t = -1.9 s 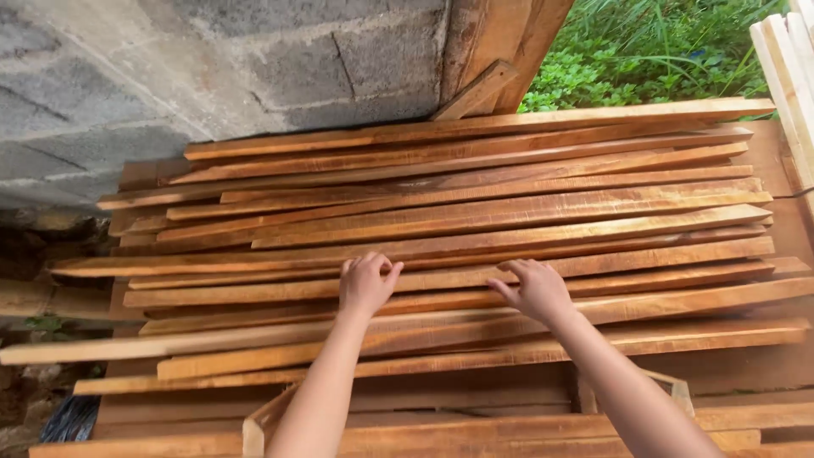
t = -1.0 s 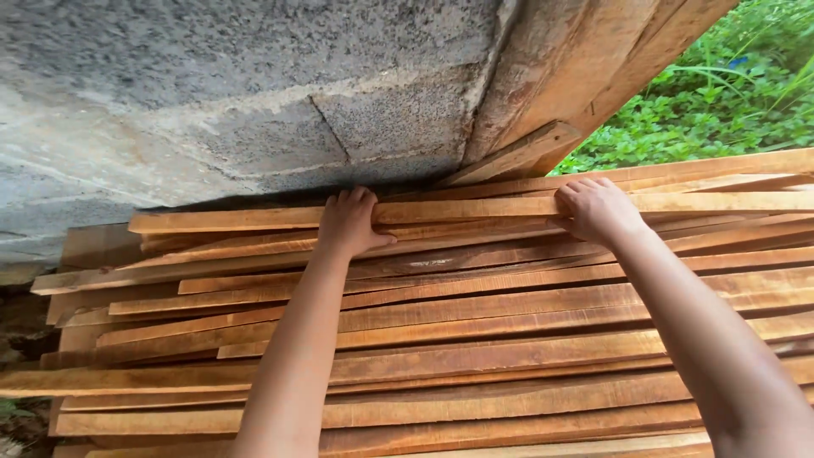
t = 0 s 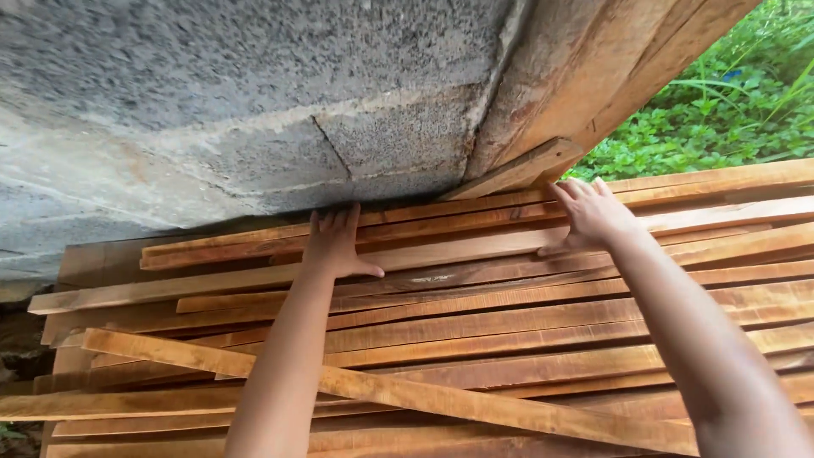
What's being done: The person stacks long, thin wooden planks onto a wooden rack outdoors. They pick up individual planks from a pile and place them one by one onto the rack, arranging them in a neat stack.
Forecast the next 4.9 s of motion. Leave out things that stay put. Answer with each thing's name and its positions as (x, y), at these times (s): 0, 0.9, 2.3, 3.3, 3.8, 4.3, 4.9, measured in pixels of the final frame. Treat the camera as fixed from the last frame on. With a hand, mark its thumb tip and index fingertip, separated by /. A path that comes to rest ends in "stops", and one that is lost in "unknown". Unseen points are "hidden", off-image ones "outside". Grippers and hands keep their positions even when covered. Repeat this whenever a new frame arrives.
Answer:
long pale plank: (445, 252) (443, 257) (475, 457) outside outside outside outside
reddish-orange plank: (477, 212) (475, 237) outside stops
left hand: (383, 273)/(356, 207) (357, 274)/(354, 239) outside/(387, 436) outside outside outside outside
right hand: (542, 254)/(549, 182) (567, 250)/(576, 218) outside/(568, 426) outside outside outside outside

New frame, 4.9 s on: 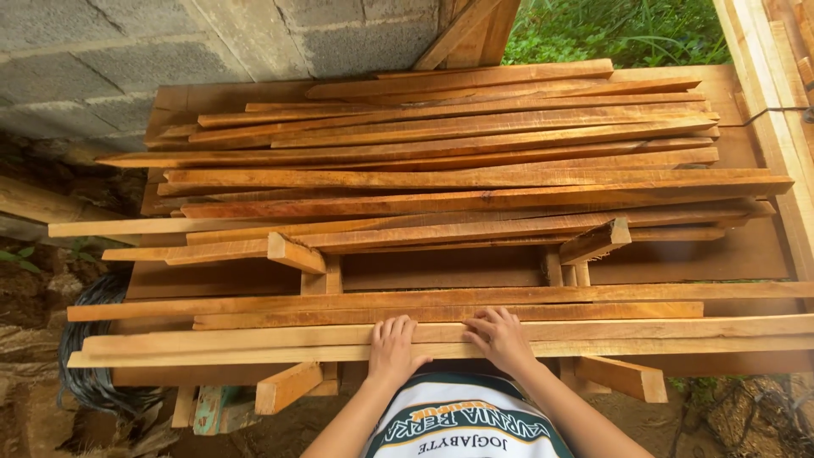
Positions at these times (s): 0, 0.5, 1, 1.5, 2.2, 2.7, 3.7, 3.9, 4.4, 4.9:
left hand: (430, 358)/(412, 322) (427, 360)/(412, 324) (426, 358)/(410, 324) (428, 354)/(412, 314) (426, 354)/(412, 320) (424, 355)/(419, 323) (430, 357)/(423, 317) (429, 359)/(423, 318) (433, 359)/(426, 330) (432, 359)/(426, 339)
right hand: (464, 335)/(467, 322) (456, 340)/(465, 324) (450, 336)/(457, 318) (446, 335)/(452, 314) (448, 337)/(454, 320) (452, 332)/(454, 321) (449, 336)/(453, 318) (449, 339)/(453, 318) (452, 356)/(456, 338) (458, 359)/(462, 337)

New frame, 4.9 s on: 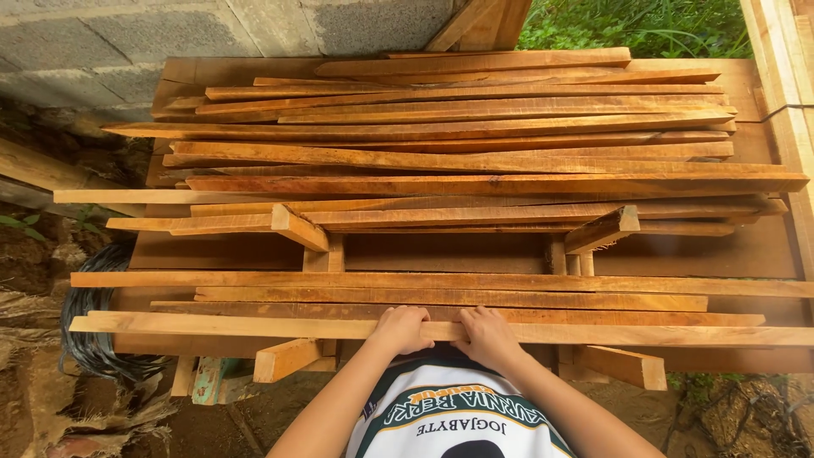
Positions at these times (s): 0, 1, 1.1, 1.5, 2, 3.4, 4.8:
long orange plank: (440, 281) (440, 281) (440, 281) (440, 281) (438, 281) (431, 308) (425, 307)
left hand: (430, 344)/(425, 325) (430, 343)/(425, 324) (429, 342)/(426, 323) (424, 343)/(427, 325) (423, 343)/(425, 322) (406, 314)/(396, 305) (411, 333)/(410, 319)
right hand: (456, 346)/(461, 324) (460, 347)/(460, 327) (459, 344)/(456, 323) (461, 347)/(462, 325) (448, 285)/(454, 269) (444, 315)/(447, 302) (439, 316)/(437, 305)

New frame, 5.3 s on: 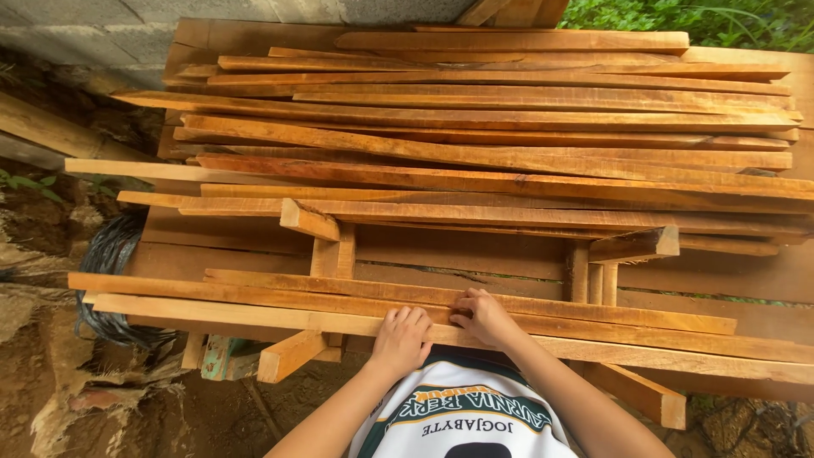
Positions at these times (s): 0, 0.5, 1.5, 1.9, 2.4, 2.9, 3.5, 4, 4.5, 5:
reddish-orange plank: (511, 184) (511, 184) (511, 184) (511, 184) (511, 184) (511, 184) (496, 188) (475, 187) (464, 239) (486, 309)
left hand: (428, 340)/(426, 325) (432, 346)/(437, 306) (438, 338)/(436, 295) (436, 340)/(435, 298) (439, 288)/(435, 273) (408, 229)/(408, 208) (409, 196)/(397, 170) (397, 192)/(395, 171) (400, 251)/(384, 233) (405, 313)/(392, 299)
right hand: (454, 317)/(452, 309) (461, 297)/(470, 289) (441, 293)/(461, 298) (439, 295)/(462, 303) (471, 243)/(477, 229) (492, 234)/(497, 206) (495, 199)/(508, 174) (511, 198)/(515, 179) (541, 257)/(535, 230) (493, 326)/(493, 302)

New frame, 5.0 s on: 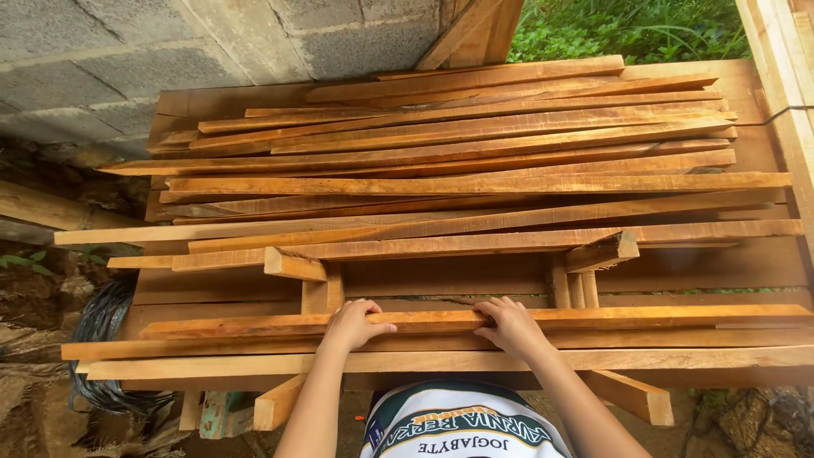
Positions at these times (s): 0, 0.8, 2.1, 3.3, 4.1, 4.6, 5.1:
left hand: (392, 331)/(379, 320) (404, 335)/(396, 313) (415, 343)/(400, 318) (415, 334)/(409, 307) (419, 338)/(413, 304) (427, 357)/(417, 311) (403, 236)/(397, 225)
right hand: (478, 334)/(476, 311) (460, 323)/(469, 315) (452, 327)/(462, 314) (434, 312)/(462, 314) (431, 317)/(458, 314) (435, 331)/(464, 318) (460, 225)/(468, 211)

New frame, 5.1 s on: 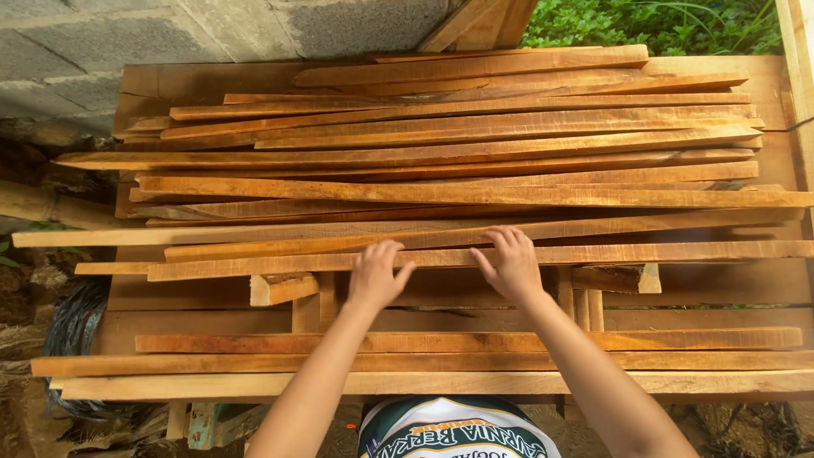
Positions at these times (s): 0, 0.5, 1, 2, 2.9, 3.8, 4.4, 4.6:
long pale tapered plank: (407, 228) (413, 218) (412, 219) (431, 235) (439, 298) (442, 359) stops
left hand: (411, 261)/(403, 246) (396, 234)/(379, 214) (394, 236)/(376, 221) (395, 251)/(395, 226) (422, 313)/(397, 288) (425, 374)/(409, 336) stops
right hand: (473, 250)/(482, 234) (479, 217)/(481, 212) (461, 220)/(479, 215) (487, 247)/(500, 218) (521, 323)/(531, 285) (467, 372)/(474, 346) (466, 376)/(471, 352) (475, 373)/(479, 350)

